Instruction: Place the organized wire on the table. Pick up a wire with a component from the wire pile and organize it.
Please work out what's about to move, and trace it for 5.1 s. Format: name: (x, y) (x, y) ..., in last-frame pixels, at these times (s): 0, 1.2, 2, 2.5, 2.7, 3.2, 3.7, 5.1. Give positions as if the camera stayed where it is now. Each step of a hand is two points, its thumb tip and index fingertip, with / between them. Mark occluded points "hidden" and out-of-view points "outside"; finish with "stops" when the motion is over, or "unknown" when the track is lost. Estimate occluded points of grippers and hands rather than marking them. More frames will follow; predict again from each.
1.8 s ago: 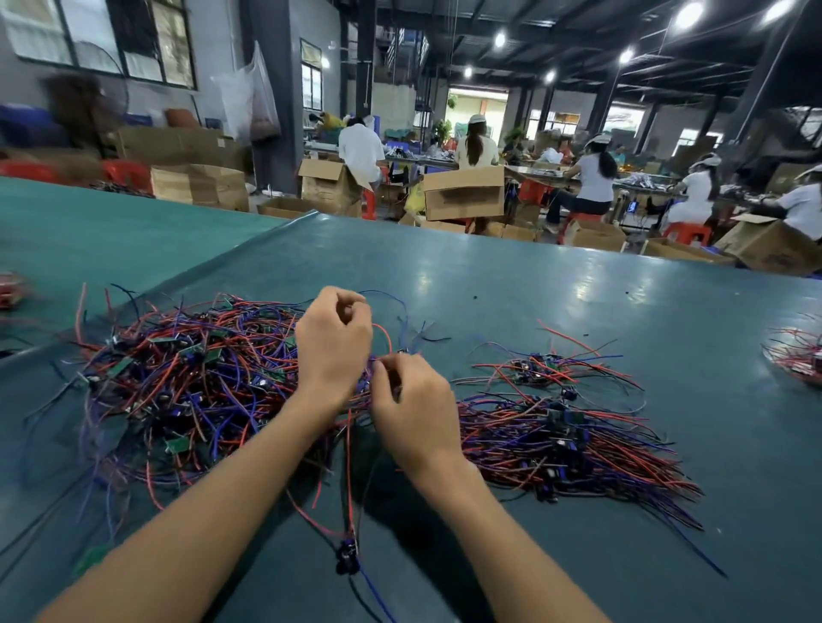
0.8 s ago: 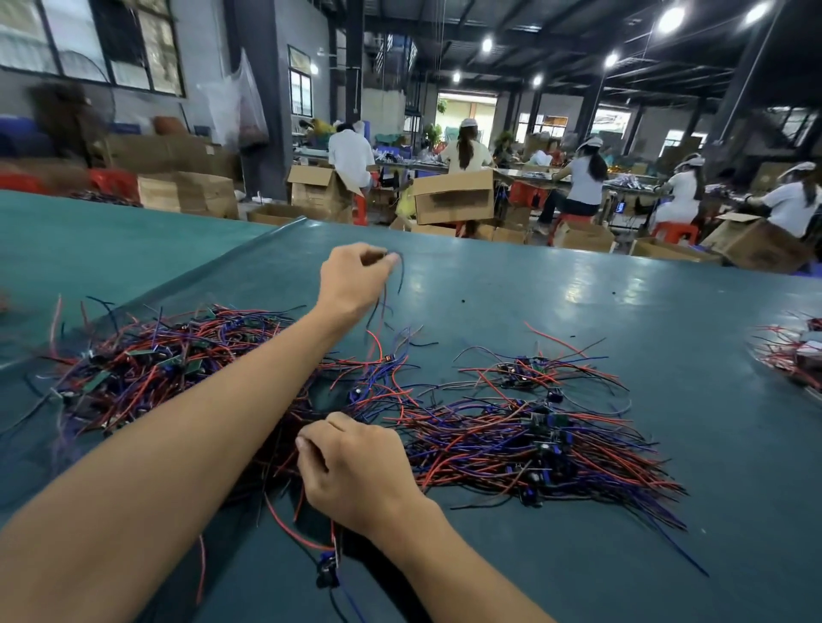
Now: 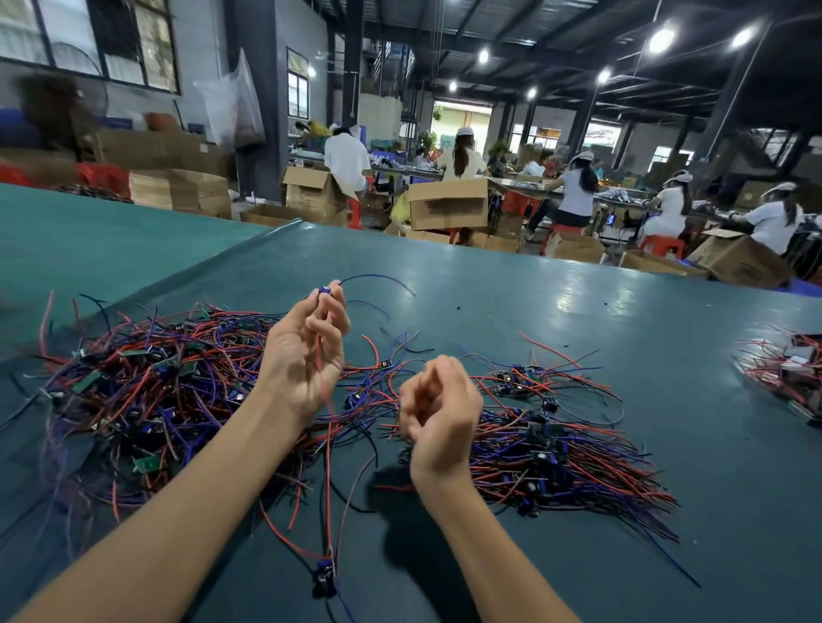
small green circuit board with red, black and blue wires: (325, 294) (412, 385) (406, 388) (406, 389) (404, 386) (416, 395) (423, 409) (369, 348)
left hand: (325, 292)/(344, 287) (431, 392)/(434, 386) (421, 375)/(427, 391) (428, 382)/(417, 400) (421, 376)/(416, 393) (434, 390)/(419, 410) (444, 406)/(421, 425) (369, 333)/(378, 339)
right hand: (431, 367)/(420, 390) (406, 370)/(427, 381) (414, 360)/(408, 372) (409, 366)/(412, 374) (407, 346)/(412, 362) (452, 318)/(447, 327) (477, 303)/(472, 313) (370, 375)/(375, 397)

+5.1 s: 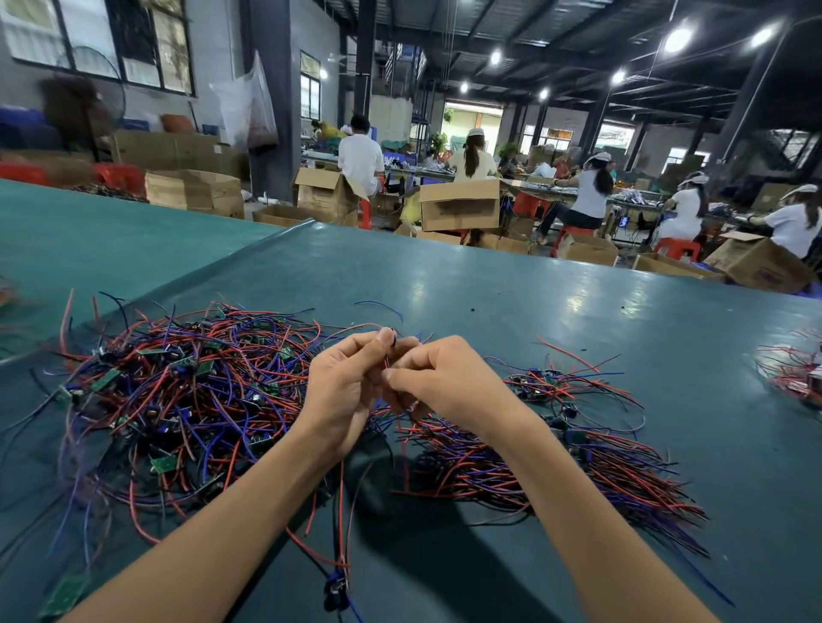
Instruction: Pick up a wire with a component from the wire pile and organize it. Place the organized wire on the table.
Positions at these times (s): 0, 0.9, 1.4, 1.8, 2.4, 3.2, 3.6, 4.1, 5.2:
small green circuit board with red, black and blue wires: (388, 349) (397, 336) (372, 338) (387, 341) (422, 354) (563, 389) (560, 427) stops
left hand: (388, 333)/(397, 340) (397, 340)/(411, 343) (393, 355)/(408, 336) (389, 342)/(389, 338) (409, 342)/(410, 338) (466, 402)/(472, 389) (462, 425)/(473, 418) (425, 392)/(446, 381) (310, 359)/(307, 363)
right hand: (388, 377)/(393, 399) (419, 318)/(412, 341) (416, 318)/(400, 336) (410, 322)/(401, 344) (418, 337)/(412, 341) (628, 372)/(624, 374) (626, 429)/(626, 433) (678, 366)/(709, 379) (324, 441)/(326, 429)

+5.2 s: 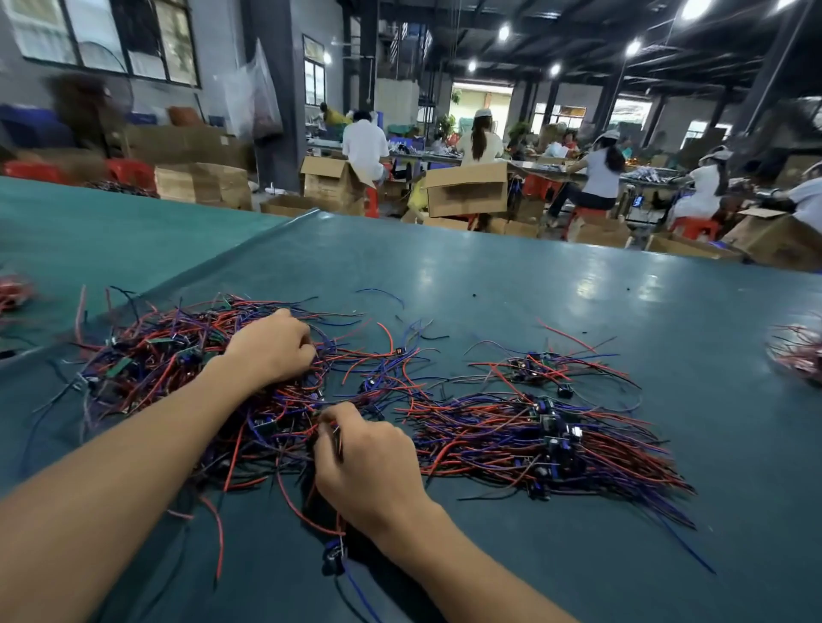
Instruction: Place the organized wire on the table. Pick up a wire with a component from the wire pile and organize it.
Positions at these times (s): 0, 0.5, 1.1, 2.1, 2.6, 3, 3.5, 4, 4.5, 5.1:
small green circuit board with red, black and blue wires: hidden hidden (322, 339) (373, 279) (389, 345) (398, 365) (384, 365) (382, 363) (351, 350) (377, 383)
left hand: (310, 346)/(308, 350) (293, 351)/(287, 349) (331, 338)/(306, 342) (366, 270)/(389, 270) (380, 338)/(399, 337) (396, 368)/(403, 355) (372, 340)/(372, 346) (364, 335)/(377, 329) (348, 313)/(365, 334) (386, 341)/(409, 364)
right hand: (320, 421)/(323, 410) (318, 424)/(321, 416) (316, 428)/(321, 420) (332, 412)/(330, 404) (378, 377)/(393, 359) (390, 373)/(398, 363) (375, 373)/(391, 360) (380, 364)/(384, 359) (356, 387)/(360, 343) (387, 358)/(369, 375)

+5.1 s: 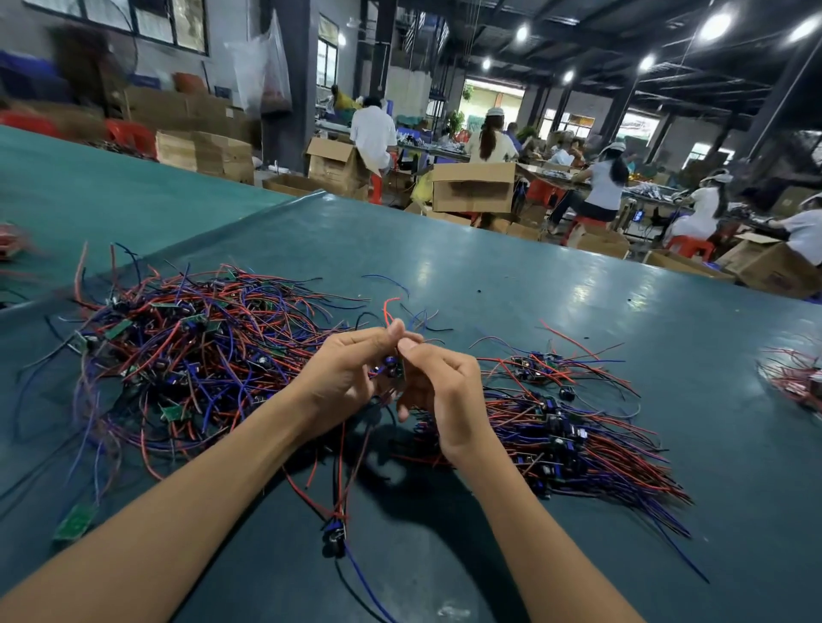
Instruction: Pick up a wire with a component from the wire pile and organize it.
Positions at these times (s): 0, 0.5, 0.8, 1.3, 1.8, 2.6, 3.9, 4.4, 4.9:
small green circuit board with red, black and blue wires: (389, 367) (393, 375) (394, 381) (378, 401) (379, 394) (423, 347) (339, 405) (374, 316) (364, 314)
left hand: (401, 326)/(422, 352) (402, 332)/(423, 354) (393, 326)/(409, 347) (372, 321)/(382, 323) (334, 292)/(357, 287) (427, 346)/(434, 365) (356, 299)/(366, 315) (372, 311)/(402, 317) (365, 320)/(391, 313)
right hand: (403, 343)/(383, 359) (397, 356)/(381, 377) (398, 362)/(379, 378) (376, 379)/(358, 399) (380, 371)/(362, 389) (429, 327)/(407, 327) (339, 395)/(336, 429) (419, 343)/(406, 375) (391, 365)/(385, 383)

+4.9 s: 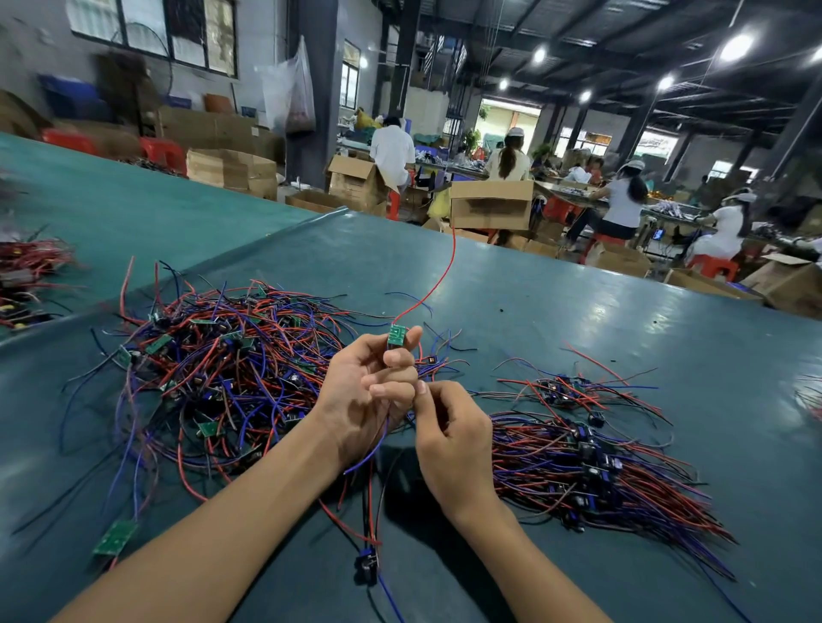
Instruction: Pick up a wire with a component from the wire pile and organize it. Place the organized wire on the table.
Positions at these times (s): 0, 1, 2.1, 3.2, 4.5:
small green circuit board with red, black and blue wires: (397, 335) (425, 339) (575, 424) hidden hidden
small green circuit board with red, black and blue wires: hidden hidden hidden (328, 363) (455, 358)
left hand: (397, 341)/(424, 335) (433, 345)/(428, 358) (489, 412)/(490, 416) (334, 355)/(325, 350) (438, 299)/(474, 269)
right hand: (420, 386)/(414, 404) (467, 352)/(450, 342) (650, 418)/(640, 413) (462, 460)/(451, 452) (493, 332)/(474, 345)

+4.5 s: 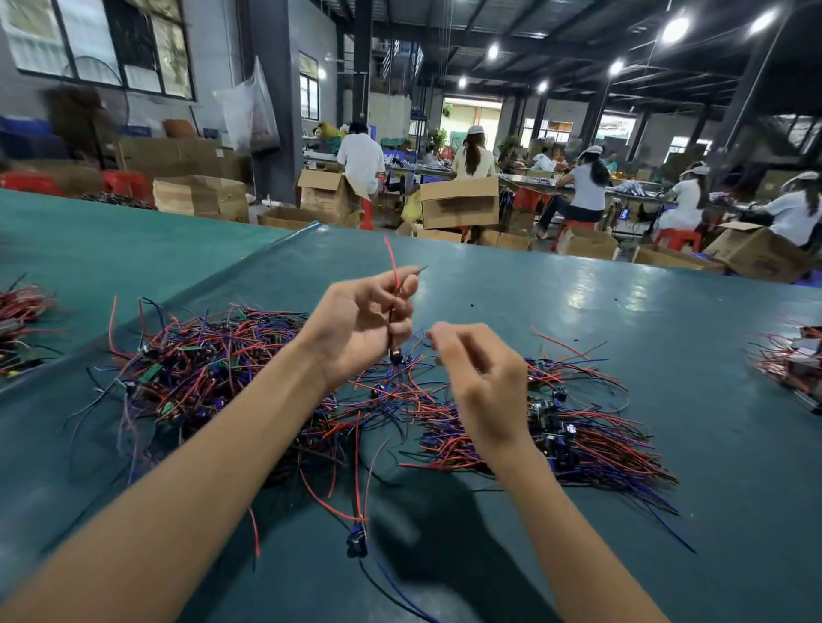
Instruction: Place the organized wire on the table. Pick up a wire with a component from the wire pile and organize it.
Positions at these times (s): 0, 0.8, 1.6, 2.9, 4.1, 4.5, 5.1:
small green circuit board with red, black and blue wires: (396, 356) (444, 346) (526, 367) stops
small green circuit board with red, black and blue wires: hidden (311, 375) (311, 375) (347, 331) (417, 362) (423, 378) (418, 391)
left hand: (395, 306)/(425, 276) (392, 376)/(410, 337) (409, 419)/(442, 421) (408, 420)/(437, 429) (412, 364)/(415, 340) (416, 367)/(421, 370) (420, 371)/(434, 380)
right hand: (441, 330)/(428, 343) (448, 354)/(437, 341) (538, 358)/(537, 348) (351, 327)/(348, 334) (422, 358)/(413, 358) (424, 372)/(414, 379) (418, 383)/(417, 386)

